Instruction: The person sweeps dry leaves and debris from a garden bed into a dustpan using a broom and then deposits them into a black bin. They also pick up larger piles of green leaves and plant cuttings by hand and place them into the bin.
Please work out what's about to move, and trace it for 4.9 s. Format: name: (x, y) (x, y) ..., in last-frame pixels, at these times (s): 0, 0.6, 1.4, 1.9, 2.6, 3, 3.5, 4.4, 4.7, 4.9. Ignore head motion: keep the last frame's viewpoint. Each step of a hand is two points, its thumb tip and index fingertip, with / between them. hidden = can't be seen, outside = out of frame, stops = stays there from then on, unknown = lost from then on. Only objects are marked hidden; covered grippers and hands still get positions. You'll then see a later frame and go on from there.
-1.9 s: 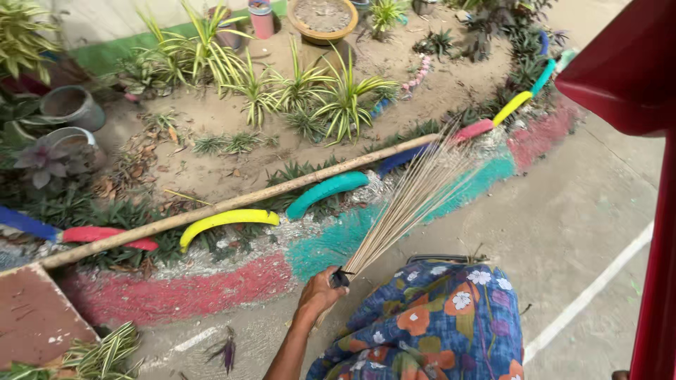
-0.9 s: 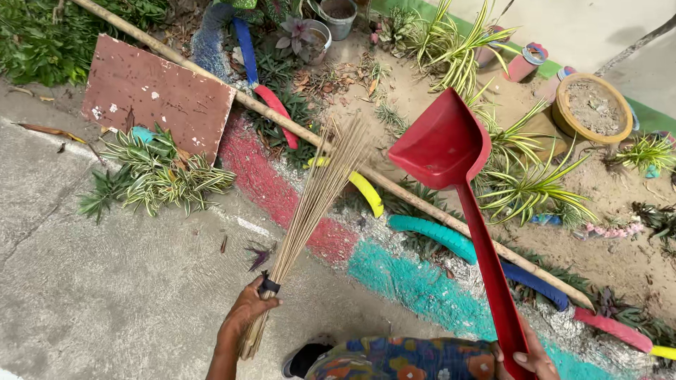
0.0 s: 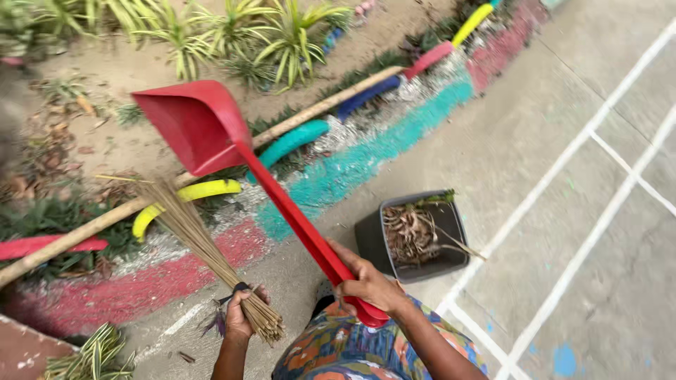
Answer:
stick broom with black tie: (208, 253) (223, 236) (144, 308) (14, 267) outside outside (4, 189) outside outside outside
red long-handled dustpan: (241, 153) (312, 189) (204, 202) (86, 167) (78, 139) (72, 141) (79, 138) (53, 119) (69, 120) (75, 115)
pile of dry brown leaves: (51, 148) (51, 148) (51, 148) (51, 148) (51, 148) (51, 148) (51, 148) (51, 148) (43, 141) (35, 130)
left hand: (248, 291)/(252, 285) (242, 282)/(242, 285) (168, 369)/(156, 356) (48, 314)/(37, 311) (14, 233)/(3, 243) outside (5, 207)/(8, 216) outside outside outside
right hand: (341, 294)/(328, 241) (342, 314)/(338, 273) (279, 267)/(268, 257) (151, 203)/(146, 199) (103, 142)/(107, 149) (97, 123)/(96, 133) (97, 127)/(94, 134) (78, 107)/(73, 120) (97, 109)/(92, 121) (92, 108)/(89, 117)

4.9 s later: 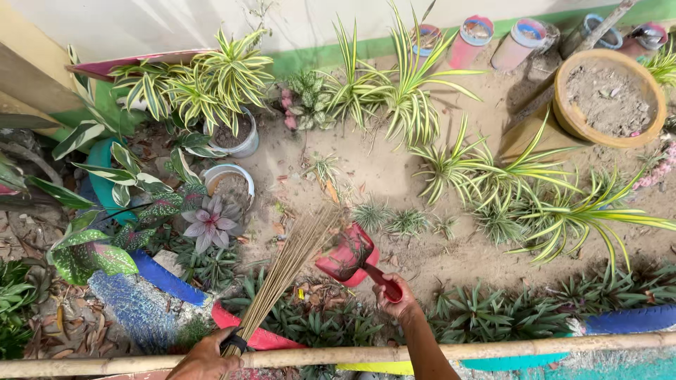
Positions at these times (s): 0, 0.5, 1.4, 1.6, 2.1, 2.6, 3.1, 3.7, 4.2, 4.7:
stick broom with black tie: (271, 289) (273, 219) (262, 205) (258, 288) outside outside (364, 288) (382, 279) (384, 321) (335, 285)
red long-handled dustpan: (362, 265) (359, 266) (356, 256) (352, 266) (330, 306) (357, 312) (376, 286) (390, 286) (404, 286) (399, 288)
pile of dry brown leaves: (312, 243) (314, 240) (314, 240) (313, 246) (316, 281) (333, 276) (333, 276) (333, 276) (373, 274) (369, 278)
left hand: (240, 359)/(240, 326) (275, 264)/(272, 242) (260, 254)/(253, 245) (232, 350)/(236, 315) outside outside (366, 333)/(358, 326) (395, 330)/(372, 315) (421, 376)/(399, 363) (367, 309)/(355, 311)
right hand: (385, 271)/(375, 272) (391, 274)/(377, 277) (385, 268)/(372, 272) (377, 274)/(366, 275) (334, 324)/(333, 330) (375, 314)/(366, 314) (398, 295)/(394, 311) (401, 291)/(400, 301) (427, 302)/(430, 311) (424, 292)/(422, 297)

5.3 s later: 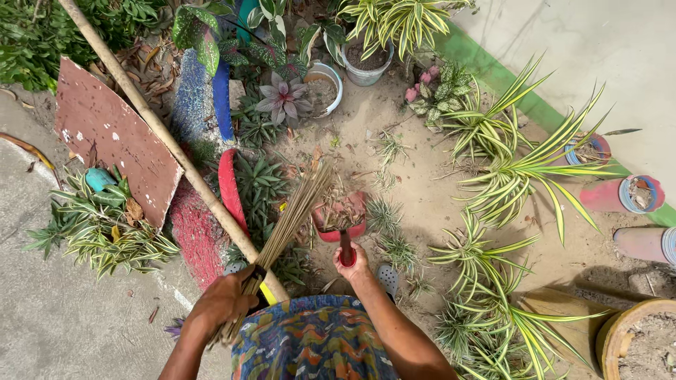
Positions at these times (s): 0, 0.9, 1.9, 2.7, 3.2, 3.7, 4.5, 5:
stick broom with black tie: (278, 241) (259, 217) (296, 205) (276, 222) (273, 287) (293, 251) (274, 280) (257, 300)
red long-handled dustpan: (343, 229) (344, 233) (341, 230) (346, 240) (343, 250) (339, 245) (338, 245) (340, 254)
pile of dry brown leaves: (336, 206) (328, 203) (334, 206) (333, 216) (326, 223) (328, 222) (324, 231) (326, 236)
left hand: (256, 299)/(255, 263) (239, 261)/(242, 233) (275, 245)/(274, 219) (250, 270)/(254, 246) (235, 339)/(244, 297) (298, 304)/(292, 280) (282, 334)/(277, 311) (260, 355)/(254, 331)
right hand: (351, 238)/(342, 239) (349, 240)/(341, 242) (346, 242)/(335, 245) (346, 249)/(334, 250) (343, 254)/(332, 257) (340, 257)/(330, 263) (347, 254)/(339, 263) (354, 256)/(345, 265)

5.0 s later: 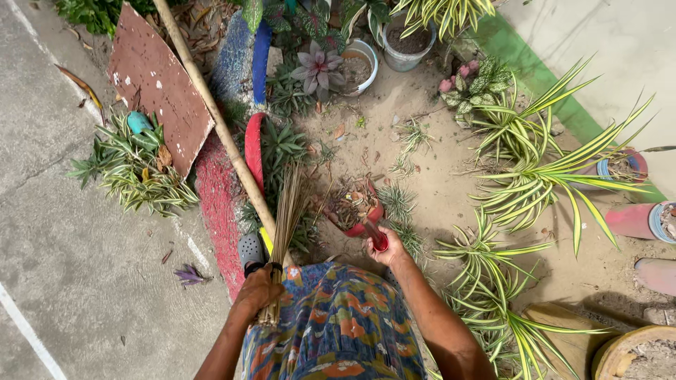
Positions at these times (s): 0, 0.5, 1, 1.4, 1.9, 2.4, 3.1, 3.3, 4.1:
stick broom with black tie: (282, 241) (275, 243) (306, 257) (291, 219) (314, 255) (269, 145) (320, 97) (300, 119) (333, 159)
red long-handled dustpan: (364, 218) (369, 220) (371, 216) (374, 220) (372, 217) (374, 184) (352, 162) (351, 160) (349, 220)
pile of dry brown leaves: (351, 203) (355, 201) (362, 197) (365, 204) (375, 200) (362, 173) (353, 150) (353, 148) (353, 198)
left hand: (279, 290)/(274, 270) (260, 288)/(255, 259) (287, 303)/(282, 272) (287, 266)/(285, 251) (288, 305)/(294, 275) (221, 189)/(236, 159) (281, 125)/(291, 111) (261, 136)/(277, 125) (305, 173)/(313, 159)
right hand: (378, 222)/(368, 229) (375, 219)/(367, 225) (375, 215)/(368, 222) (375, 217)/(367, 223) (374, 217)/(365, 220) (388, 178)/(375, 175) (375, 176)/(358, 170) (372, 178)/(356, 171) (369, 253)/(356, 241)

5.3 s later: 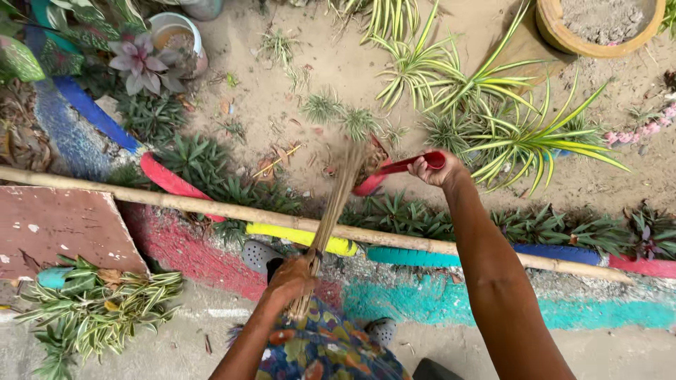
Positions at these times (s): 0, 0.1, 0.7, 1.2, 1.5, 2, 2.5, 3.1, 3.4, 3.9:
stick broom with black tie: (327, 227) (330, 240) (286, 245) (330, 263) (336, 260) (316, 234) (366, 256) (310, 196) (357, 247) (357, 270)
red long-handled dustpan: (378, 173) (388, 172) (407, 158) (415, 162) (410, 163) (415, 157) (414, 154) (415, 157) (411, 161) (429, 164)
pile of dry brown leaves: (364, 160) (371, 161) (388, 162) (388, 162) (388, 162) (388, 162) (396, 157) (392, 157) (396, 159) (404, 153)
left hand: (315, 276)/(310, 257) (315, 302)/(309, 265) (312, 273)/(298, 259) (336, 315)/(313, 288) (356, 294)/(332, 275) (329, 281)/(305, 256) (359, 316)/(344, 283) (323, 253)/(302, 232) (348, 312)/(336, 278) (346, 346)/(338, 301)
right hand: (424, 149)/(411, 158) (420, 140)/(405, 152) (441, 151)/(432, 162) (438, 150)/(425, 161) (435, 149)/(421, 161) (450, 135)/(438, 135) (415, 139)/(424, 124) (417, 143)/(425, 129) (410, 147)/(419, 133) (451, 159)/(461, 150)

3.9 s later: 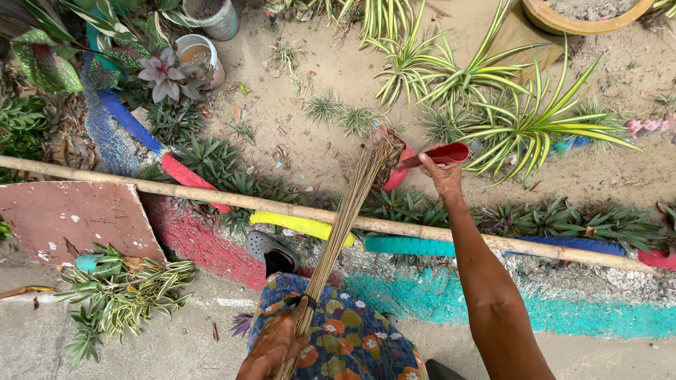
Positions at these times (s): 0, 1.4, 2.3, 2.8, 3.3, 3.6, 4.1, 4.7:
stick broom with black tie: (325, 266) outside outside outside outside outside outside outside
red long-handled dustpan: (402, 164) outside outside outside outside outside outside outside
pile of dry brown leaves: (384, 158) outside outside outside outside stops
left hand: (307, 342)/(304, 297) outside outside outside outside outside outside outside
right hand: (423, 158)/(433, 149) outside outside outside outside outside outside outside

